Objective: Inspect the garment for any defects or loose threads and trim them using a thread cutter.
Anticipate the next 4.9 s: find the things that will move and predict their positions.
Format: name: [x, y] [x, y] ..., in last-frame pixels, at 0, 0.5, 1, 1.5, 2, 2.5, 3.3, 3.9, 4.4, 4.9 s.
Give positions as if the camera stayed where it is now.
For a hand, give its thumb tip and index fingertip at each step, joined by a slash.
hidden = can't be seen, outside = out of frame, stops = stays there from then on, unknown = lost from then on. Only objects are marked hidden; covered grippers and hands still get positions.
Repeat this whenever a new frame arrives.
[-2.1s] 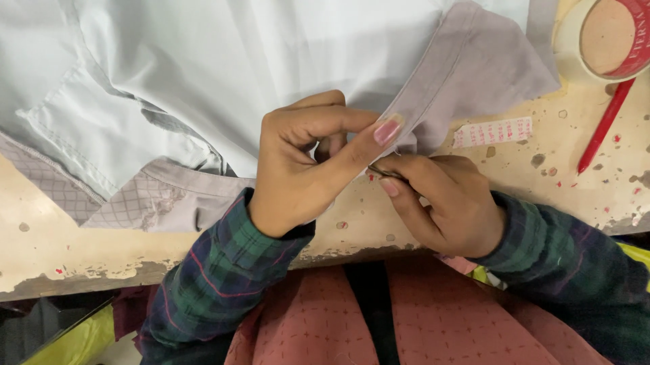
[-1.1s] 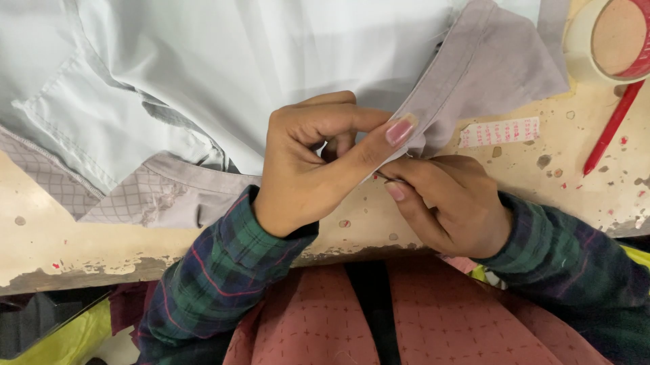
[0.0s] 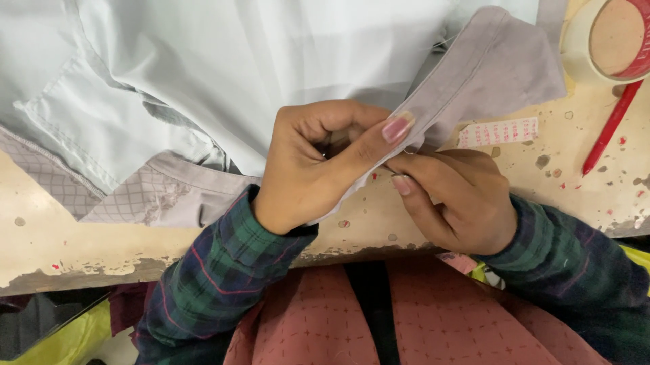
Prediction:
mauve garment with pale blue lining: [264, 73] [265, 73] [265, 73] [267, 74] [267, 75] [266, 73] [257, 64] [254, 69] [254, 69] [247, 62]
green-handled thread cutter: [402, 175] [402, 175] [461, 166] [410, 169] [410, 169] [520, 150] [454, 170] [492, 163] [471, 155] [518, 134]
left hand: [401, 129]/[410, 139] [402, 127]/[408, 144] [400, 125]/[411, 144] [402, 126]/[411, 143] [402, 126]/[410, 144] [406, 128]/[415, 139] [416, 135]/[424, 156] [409, 127]/[419, 148] [414, 129]/[422, 150] [408, 121]/[387, 158]
right hand: [403, 177]/[390, 159] [404, 177]/[389, 160] [447, 168]/[418, 156] [411, 174]/[400, 154] [413, 173]/[402, 153] [537, 135]/[515, 118] [457, 143]/[446, 147] [426, 144]/[435, 131] [432, 148]/[439, 142] [460, 127]/[469, 104]

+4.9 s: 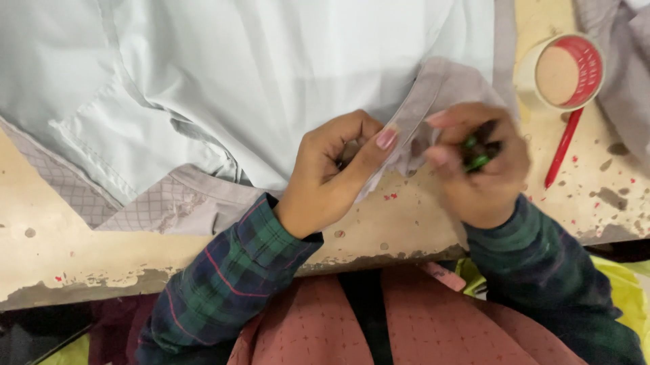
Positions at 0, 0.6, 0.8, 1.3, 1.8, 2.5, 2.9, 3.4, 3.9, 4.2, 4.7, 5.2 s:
mauve garment with pale blue lining: [264, 89] [241, 76] [241, 76] [239, 81] [245, 85] [251, 87] [251, 87] [249, 88] [252, 81] [269, 48] [288, 51] [274, 65]
green-handled thread cutter: [479, 148] [423, 172] [448, 154] [435, 178] [407, 192] [406, 192] [405, 204] [429, 204] [461, 141] outside outside [590, 18]
left hand: [390, 135]/[375, 166] [389, 139]/[378, 165] [381, 132]/[382, 156] [379, 129]/[377, 156] [387, 128]/[386, 166] [386, 132]/[388, 162] [385, 133]/[385, 164] [389, 132]/[389, 164] [396, 157]/[390, 160] [311, 164]/[320, 157] [303, 154]/[329, 155] [303, 156]/[333, 142]
right hand: [433, 143]/[440, 126] [412, 151]/[409, 153] [422, 141]/[425, 141] [393, 178]/[396, 156] [387, 181]/[370, 189] [387, 184]/[373, 186] [381, 194]/[372, 193] [389, 182]/[382, 172] [438, 136]/[432, 124] outside outside unknown

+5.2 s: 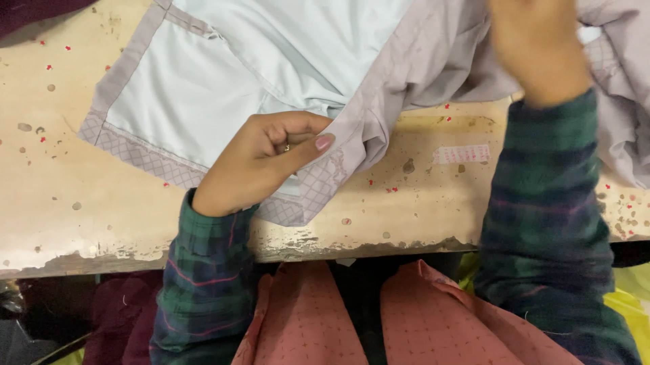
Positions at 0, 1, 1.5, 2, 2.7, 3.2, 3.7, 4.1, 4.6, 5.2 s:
mauve garment with pale blue lining: [315, 76] [311, 75] [304, 82] [307, 86] stops
green-handled thread cutter: [538, 57] [455, 112] [418, 171] [414, 173] [414, 168] [414, 169] [414, 169] [414, 169] [412, 177] [434, 157]
left hand: [331, 141]/[352, 135] [372, 117]/[379, 131] [375, 138]/[390, 156] [374, 142]/[387, 156] [375, 143]/[388, 151] [370, 136]/[387, 136] [372, 139]/[386, 146] [373, 139]/[388, 146] [376, 140]/[382, 156] [375, 139]/[374, 159]

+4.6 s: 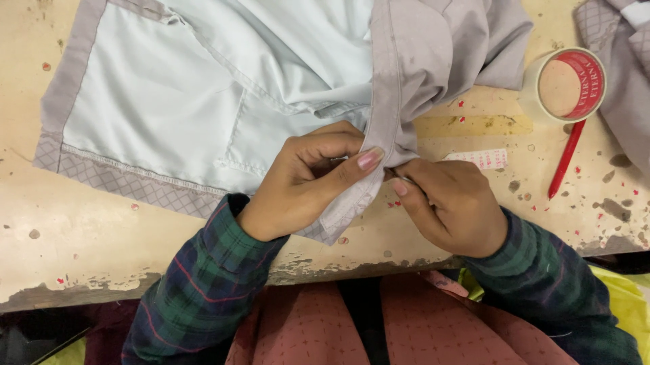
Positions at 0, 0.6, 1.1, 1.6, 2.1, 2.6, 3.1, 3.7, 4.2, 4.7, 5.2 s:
green-handled thread cutter: [416, 189] [445, 169] [416, 190] [417, 187] [415, 191] [426, 181] [438, 171] [438, 201] [397, 209] [397, 206] [397, 203]
left hand: [375, 156]/[382, 172] [374, 153]/[373, 175] [373, 160]/[382, 169] [374, 160]/[385, 166] [376, 162]/[388, 171] [379, 164]/[386, 184] [376, 163]/[381, 175] [368, 158]/[379, 133] [376, 161]/[374, 118] stops
right hand: [400, 186]/[399, 190] [419, 171]/[420, 149] [399, 190]/[393, 196] [401, 186]/[391, 194] [397, 188]/[394, 197] [379, 185]/[393, 186] [404, 169]/[414, 155] [425, 190]/[406, 187] [382, 208]/[367, 201] [382, 206]/[369, 194] [384, 199]/[376, 195]

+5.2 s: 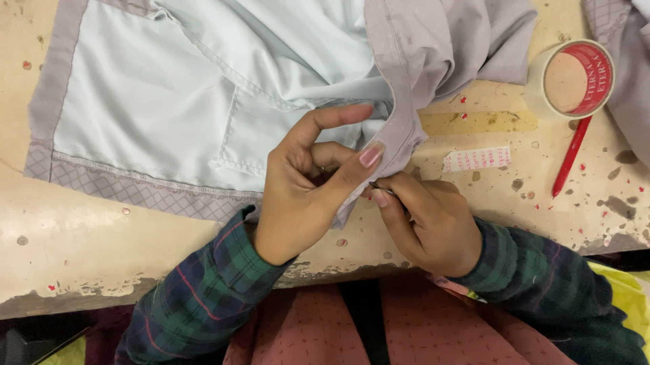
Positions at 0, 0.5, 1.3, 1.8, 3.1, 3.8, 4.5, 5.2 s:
green-handled thread cutter: [397, 201] [398, 200] [413, 196] [410, 199] [420, 193] [410, 204] [410, 203] [428, 211]
left hand: [375, 153]/[371, 112] [375, 151]/[374, 125] [376, 155]/[368, 123] [376, 158]/[368, 125] [378, 162]/[368, 127] [379, 164]/[365, 131] [382, 165]/[369, 136] [390, 167]/[375, 136]
right hand: [383, 197]/[375, 193] [385, 197]/[381, 199] [396, 196]/[380, 192] [396, 200]/[382, 192] [407, 191]/[385, 205] [398, 205]/[387, 189] [397, 203]/[392, 196] [400, 195]/[401, 200]

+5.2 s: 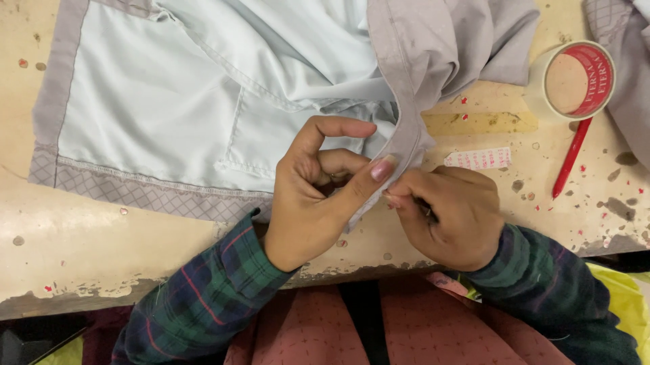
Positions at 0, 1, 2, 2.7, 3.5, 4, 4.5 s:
green-handled thread cutter: [426, 210] [424, 185] [416, 202] [427, 204] [419, 202] [420, 201] [425, 192]
left hand: [387, 165]/[372, 135] [382, 162]/[360, 114] [383, 168]/[363, 123] [385, 171]/[362, 124] [386, 173]/[363, 125] [387, 173]/[364, 129] [389, 181]/[363, 129]
right hand: [398, 194]/[398, 199] [411, 184]/[395, 184] [400, 198]/[389, 189] [415, 199]/[405, 203] [405, 198]/[394, 199] [404, 196]/[398, 193] [428, 197]/[407, 215]

